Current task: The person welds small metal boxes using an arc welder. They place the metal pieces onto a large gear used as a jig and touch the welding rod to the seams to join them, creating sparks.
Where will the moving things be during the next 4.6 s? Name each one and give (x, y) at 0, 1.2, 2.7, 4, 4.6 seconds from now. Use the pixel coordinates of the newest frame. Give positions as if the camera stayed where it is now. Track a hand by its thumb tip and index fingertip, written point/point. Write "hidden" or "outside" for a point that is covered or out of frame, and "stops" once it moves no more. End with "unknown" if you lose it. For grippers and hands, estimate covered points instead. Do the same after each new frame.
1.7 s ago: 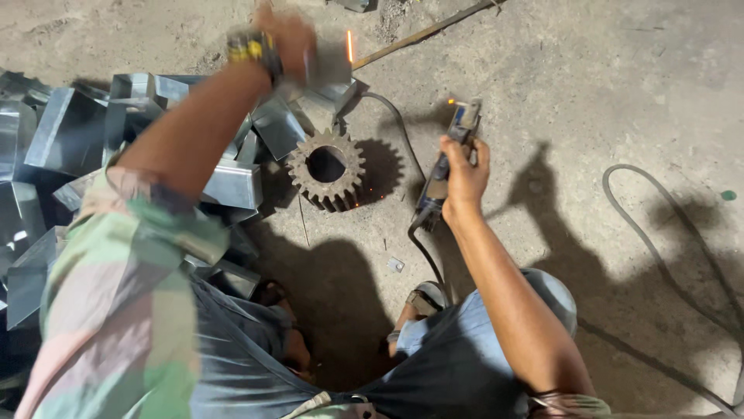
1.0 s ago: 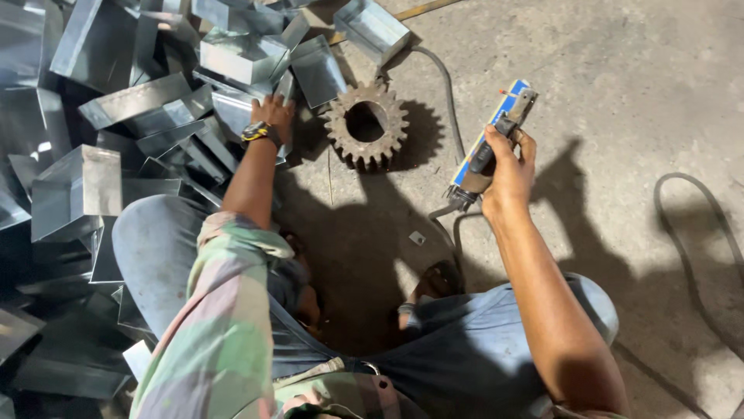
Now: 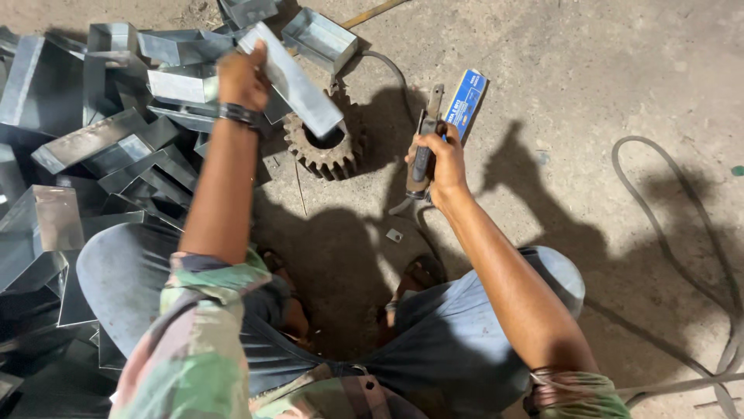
welding electrode holder: (425, 142) (391, 152) (400, 146) (395, 156) (402, 144)
small sheet-metal box: (291, 79) (337, 98) (337, 98) (337, 98) (333, 103)
left hand: (261, 45)/(259, 52) (268, 121)/(263, 120) (282, 121)/(280, 122) (279, 115)/(280, 117) (290, 104)/(294, 114)
right hand: (421, 138)/(429, 130) (376, 164)/(403, 145) (389, 157)/(410, 137) (373, 167)/(413, 135) (382, 153)/(420, 135)

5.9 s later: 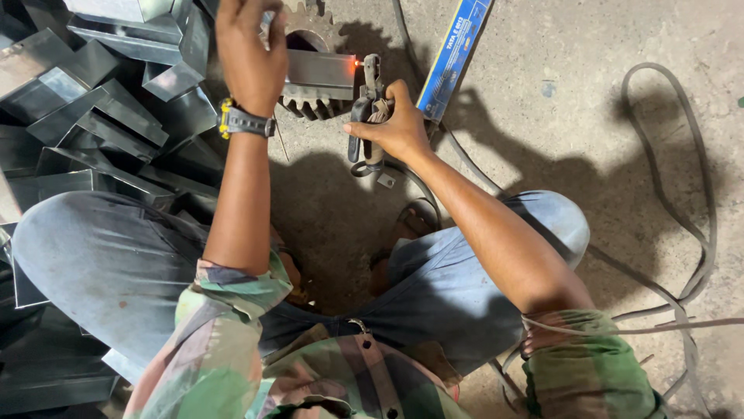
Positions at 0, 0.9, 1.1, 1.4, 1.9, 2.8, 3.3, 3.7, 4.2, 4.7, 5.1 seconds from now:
welding electrode holder: (370, 111) (375, 109) (375, 100) (377, 94) (373, 104) stops
left hand: (280, 16)/(275, 6) (293, 61)/(280, 27) (295, 87)/(297, 62) (295, 87)/(297, 63) (276, 54)/(271, 25) (264, 46)/(253, 22) (269, 42)/(260, 25) (266, 43)/(257, 25) (276, 52)/(265, 30) stops
right hand: (347, 129)/(387, 101) (365, 108)/(377, 99) (360, 108)/(382, 91) (354, 115)/(394, 83) (354, 121)/(390, 95) (355, 120)/(386, 97) (353, 121)/(382, 91) (365, 118)/(383, 86) (358, 117)/(380, 93) stops

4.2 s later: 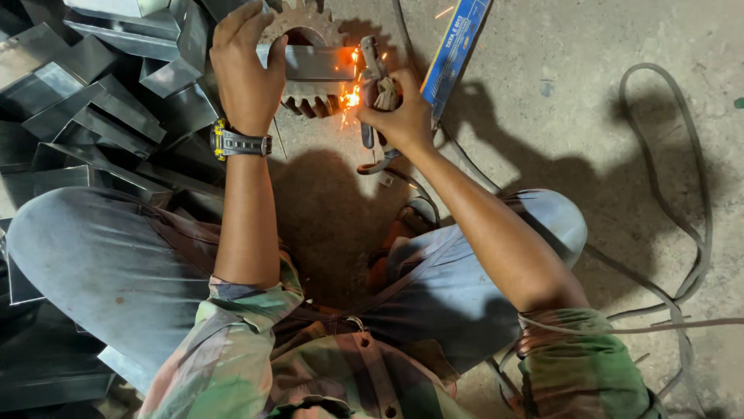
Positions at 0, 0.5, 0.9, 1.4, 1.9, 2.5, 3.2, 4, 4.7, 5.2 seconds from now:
welding electrode holder: (375, 93) (375, 95) (377, 95) (404, 78) (393, 78) (379, 89) (374, 92) stops
small sheet-metal box: (302, 68) (302, 68) (302, 68) (299, 69) (288, 73) (289, 53) stops
left hand: (280, 38)/(269, 15) (278, 34)/(267, 9) (280, 35)/(269, 13) (308, 83)/(294, 26) (303, 109)/(307, 100) (282, 40)/(285, 39) (280, 47)/(278, 48) (228, 63)/(234, 74) (214, 61)/(211, 65) (214, 64)/(216, 70)
right hand: (361, 108)/(385, 85) (355, 111)/(383, 87) (359, 112)/(387, 87) (390, 75)/(401, 69) (378, 86)/(399, 66) (362, 108)/(390, 75) (357, 112)/(388, 76) (357, 113)/(387, 76) stops

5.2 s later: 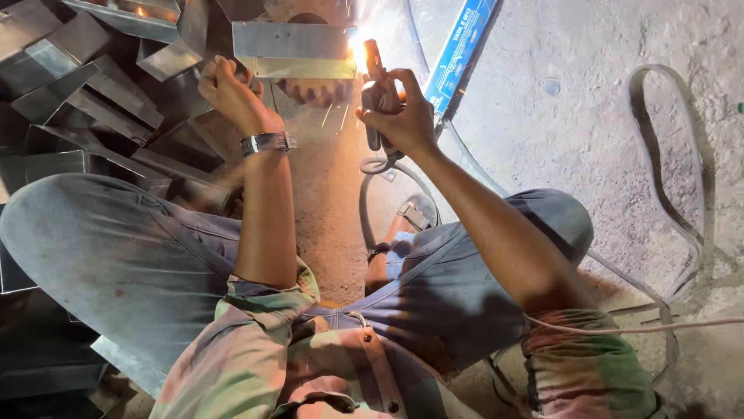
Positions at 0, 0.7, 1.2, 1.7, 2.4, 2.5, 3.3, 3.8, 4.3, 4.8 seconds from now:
welding electrode holder: (379, 95) (395, 89) (389, 89) (387, 87) (378, 89) (378, 89) (384, 91) (384, 79) (493, 54) (550, 65)
small sheet-metal box: (294, 50) (288, 52) (295, 41) (299, 60) (297, 64) (297, 64) (297, 64) (297, 64) (287, 67) (339, 64)
left hand: (218, 60)/(220, 66) (258, 51)/(251, 59) (270, 20)/(270, 20) (329, 41)/(326, 35) outside outside outside (217, 1)/(208, 0) (298, 60)/(293, 16) (303, 76)/(312, 45)
right hand: (362, 115)/(389, 79) (396, 92)/(398, 70) (378, 103)/(400, 74) (372, 106)/(398, 73) (362, 110)/(389, 72) (362, 109)/(388, 72) (366, 109)/(387, 73) (374, 84)/(394, 51) (532, 19)/(513, 25) (604, 30)/(563, 45)

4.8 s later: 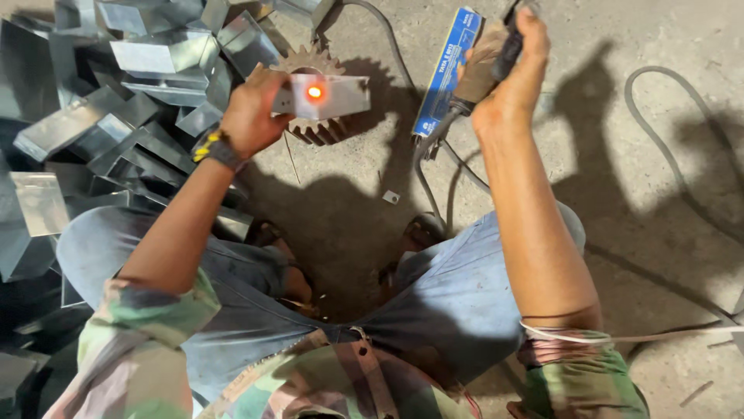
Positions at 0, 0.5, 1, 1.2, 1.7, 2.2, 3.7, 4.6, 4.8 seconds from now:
welding electrode holder: (494, 56) (527, 57) (530, 48) (541, 36) (533, 3) (542, 13) (398, 68) (340, 100) (345, 88)
small sheet-metal box: (316, 95) (336, 199) hidden hidden hidden hidden hidden hidden hidden
long welding rod: hidden hidden hidden hidden hidden hidden (288, 172) (184, 120) (171, 123)
left hand: (288, 111)/(290, 83) (322, 205)/(344, 187) outside (344, 84)/(338, 72) (401, 156)/(396, 154) (397, 137)/(391, 138) (293, 107)/(309, 123) (214, 101)/(215, 98) (202, 101)/(205, 102)
right hand: (532, 14)/(503, 37) (560, 23)/(534, 40) (569, 17)/(546, 30) (581, 7)/(552, 20) outside outside (394, 85)/(413, 36) (324, 118)/(341, 78) (331, 114)/(348, 83)

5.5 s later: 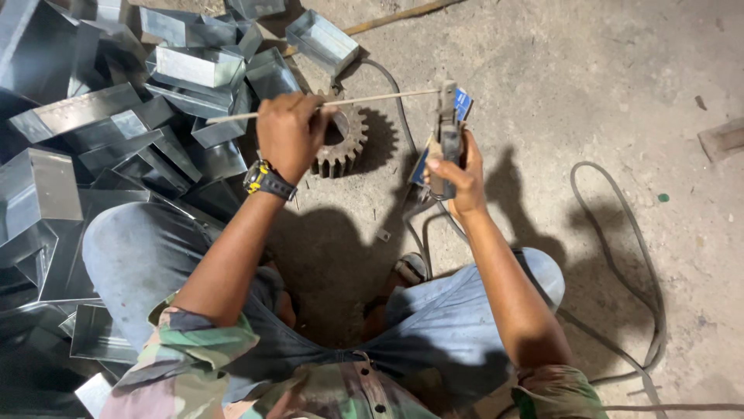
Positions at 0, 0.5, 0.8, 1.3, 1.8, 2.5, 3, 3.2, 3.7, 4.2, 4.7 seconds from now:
welding electrode holder: (445, 140) (456, 138) (426, 167) (465, 148) (479, 141) (534, 178) (555, 200) (557, 144) (559, 140) (552, 139) (545, 140)
small sheet-metal box: (199, 68) (199, 68) (199, 68) (199, 68) (185, 94) (306, 92) stops
long welding rod: (325, 104) (337, 81) (338, 66) (375, 53) (423, 79) (466, 94) (470, 109) (459, 77) (462, 84) (456, 83) (454, 87)
left hand: (335, 105)/(325, 107) (322, 79)/(293, 84) (307, 65)/(293, 68) (263, 55)/(223, 21) (214, 103)/(205, 106) (334, 98)/(333, 97) (210, 120)/(208, 120) (206, 129)/(202, 127) (212, 130)/(207, 128) stops
right hand: (434, 165)/(439, 136) (446, 162)/(451, 135) (417, 180)/(428, 154) (443, 159)/(465, 145) (455, 149)/(489, 137) (502, 187)/(546, 173) (529, 207)/(561, 178) (546, 147)/(554, 135) (549, 151)/(557, 131) (539, 148)/(548, 130) (541, 145)/(542, 134)

